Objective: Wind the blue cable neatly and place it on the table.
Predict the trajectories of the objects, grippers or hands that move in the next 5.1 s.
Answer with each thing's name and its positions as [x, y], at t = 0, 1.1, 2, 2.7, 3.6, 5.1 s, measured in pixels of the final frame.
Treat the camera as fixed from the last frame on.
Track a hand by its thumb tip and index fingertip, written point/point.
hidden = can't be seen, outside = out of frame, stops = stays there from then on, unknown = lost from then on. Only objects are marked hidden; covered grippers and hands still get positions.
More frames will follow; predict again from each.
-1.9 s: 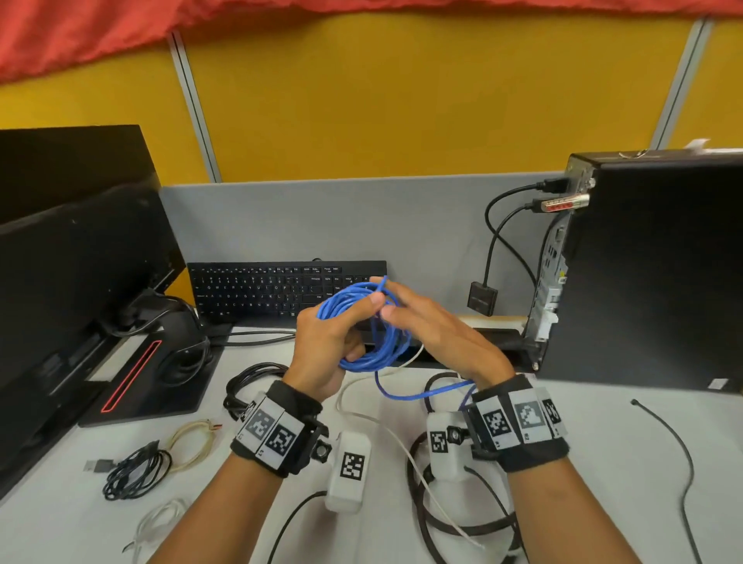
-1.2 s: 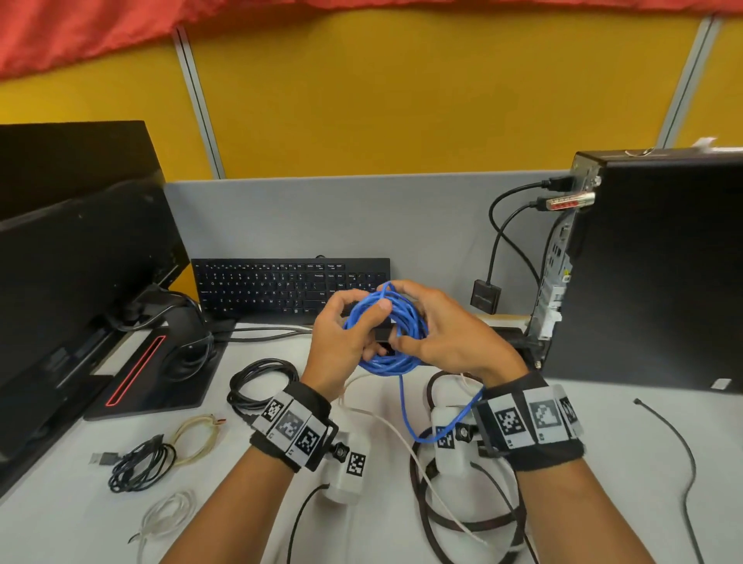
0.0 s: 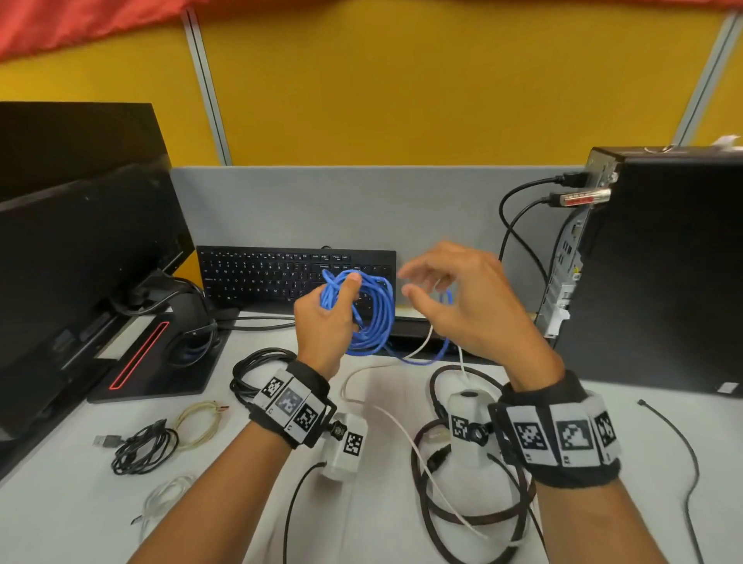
blue network cable: [362, 312] [343, 307] [347, 310] [353, 323] [365, 329] [395, 319]
left hand: [353, 274]/[363, 289] [338, 273]/[339, 274] [351, 279]/[310, 268] [376, 308]/[359, 303] [367, 299]/[367, 300] [394, 290]/[390, 297]
right hand: [406, 291]/[395, 276] [399, 291]/[416, 311] [441, 259]/[445, 261] [451, 258]/[465, 254] [385, 304]/[392, 307] [412, 302]/[394, 306]

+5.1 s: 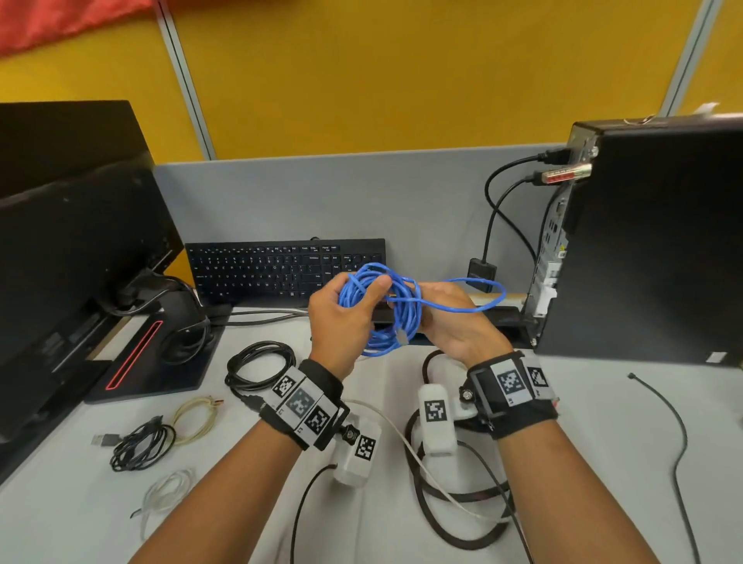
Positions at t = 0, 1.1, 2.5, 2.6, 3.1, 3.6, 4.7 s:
blue network cable: [383, 306] [271, 282] [333, 234] [337, 238] [383, 247] [375, 260] [370, 370]
left hand: [380, 277]/[377, 283] [243, 263]/[258, 271] [296, 214]/[306, 218] [302, 219]/[315, 221] [353, 225]/[366, 228] [363, 248]/[363, 244] [369, 350]/[364, 348]
right hand: [399, 288]/[382, 292] [501, 247]/[482, 253] [418, 269]/[412, 301] [406, 284]/[403, 306] [376, 288]/[369, 279] [397, 269]/[390, 259] [388, 319]/[400, 315]

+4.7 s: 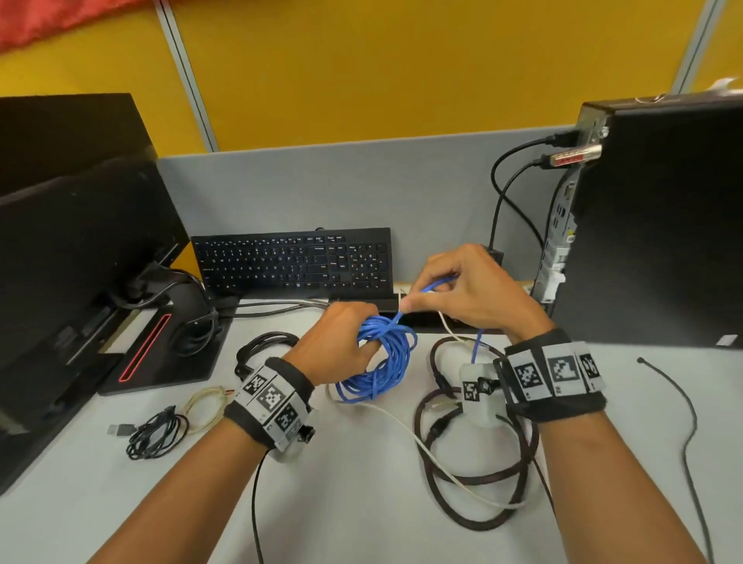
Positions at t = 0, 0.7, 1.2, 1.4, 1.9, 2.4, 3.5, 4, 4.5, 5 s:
blue network cable: [378, 357] [396, 351] [370, 287] [391, 288] [396, 297] [393, 291] [388, 306] [402, 307] [398, 285] [396, 289]
left hand: [377, 338]/[373, 337] [403, 322]/[403, 317] [349, 248]/[362, 253] [370, 249]/[383, 256] [380, 271]/[388, 263] [377, 269]/[379, 262] [377, 318]/[377, 295] [393, 292]/[385, 292] [384, 269]/[386, 278] [384, 276]/[389, 286]
right hand: [396, 306]/[408, 302] [412, 251]/[425, 248] [459, 251]/[466, 273] [448, 258]/[447, 273] [410, 266]/[387, 280] [392, 296]/[400, 299] [477, 198]/[470, 198] [477, 246]/[475, 250] [419, 252]/[391, 282] [401, 291]/[393, 286]

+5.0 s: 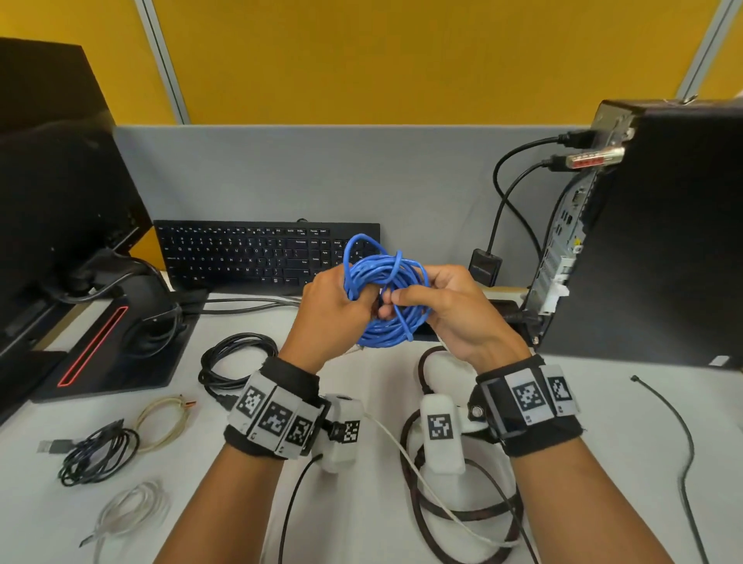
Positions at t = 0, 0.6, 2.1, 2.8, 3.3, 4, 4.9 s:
blue network cable: [387, 295] [369, 306] [358, 306] [380, 337] [380, 307] [385, 342] [191, 465]
thin white cable: [401, 449] [401, 449] [401, 449] [401, 449] [401, 449] [401, 449] [341, 414]
left hand: [374, 280]/[379, 292] [366, 292]/[361, 300] [360, 264]/[361, 264] [362, 264]/[380, 259] [391, 261]/[387, 246] [368, 303]/[365, 297] [199, 402]/[174, 416]
right hand: [392, 298]/[384, 292] [376, 313]/[372, 289] [411, 260]/[404, 258] [405, 249]/[406, 252] [427, 230]/[426, 232] [379, 296]/[383, 272] [323, 388]/[322, 364]

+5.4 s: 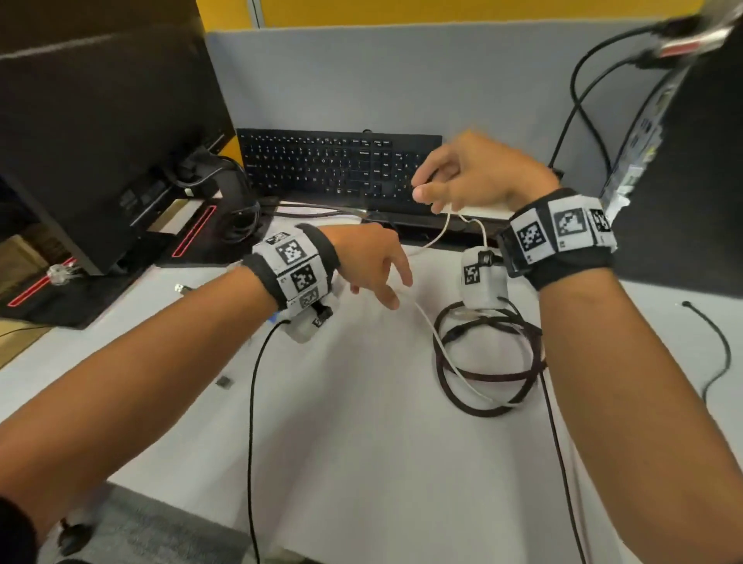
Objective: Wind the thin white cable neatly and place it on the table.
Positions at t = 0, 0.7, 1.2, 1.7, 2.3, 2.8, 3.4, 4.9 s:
thin white cable: [435, 238] [501, 152] [472, 205] [445, 220] [475, 149] [467, 155] [408, 162] [409, 185]
left hand: [402, 303]/[409, 287] [457, 192]/[440, 176] [483, 245]/[483, 251] [424, 109]/[424, 123] [467, 169]/[467, 235] [435, 125]/[432, 152] [338, 142]/[342, 145] [410, 167]/[407, 196]
right hand: [413, 197]/[415, 195] [523, 141]/[517, 155] [481, 235]/[473, 240] [489, 305]/[478, 306] [506, 177]/[499, 211] [487, 176]/[474, 188] [466, 195]/[463, 196] [430, 162]/[431, 157]

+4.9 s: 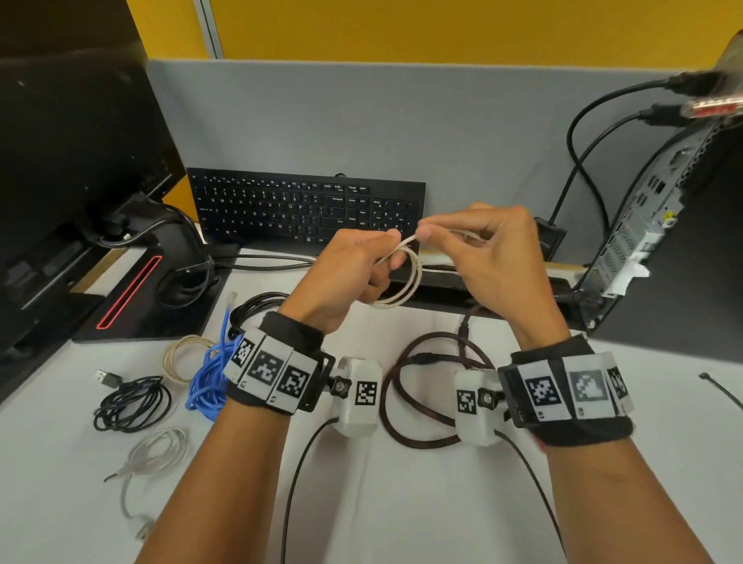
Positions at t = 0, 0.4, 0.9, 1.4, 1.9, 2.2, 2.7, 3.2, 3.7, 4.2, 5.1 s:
thin white cable: [402, 272] [365, 226] [356, 216] [375, 253] [317, 221] [359, 240] [386, 269] [427, 291] [427, 271] [425, 253] [405, 233]
left hand: [396, 232]/[395, 270] [331, 189]/[316, 223] [322, 179]/[331, 215] [368, 214]/[370, 258] [278, 186]/[287, 215] [328, 201]/[343, 235] [368, 223]/[378, 268] [411, 226]/[398, 277] [411, 217]/[422, 270] [393, 218]/[405, 250] [373, 201]/[392, 231]
right hand: [421, 228]/[422, 222] [477, 212]/[471, 199] [425, 298]/[413, 294] [475, 209]/[473, 212] [483, 227]/[477, 231] [403, 319]/[400, 320] [456, 235]/[448, 233] [484, 197]/[476, 217] [429, 217]/[414, 271] [423, 251]/[430, 227] [419, 241]/[428, 195]

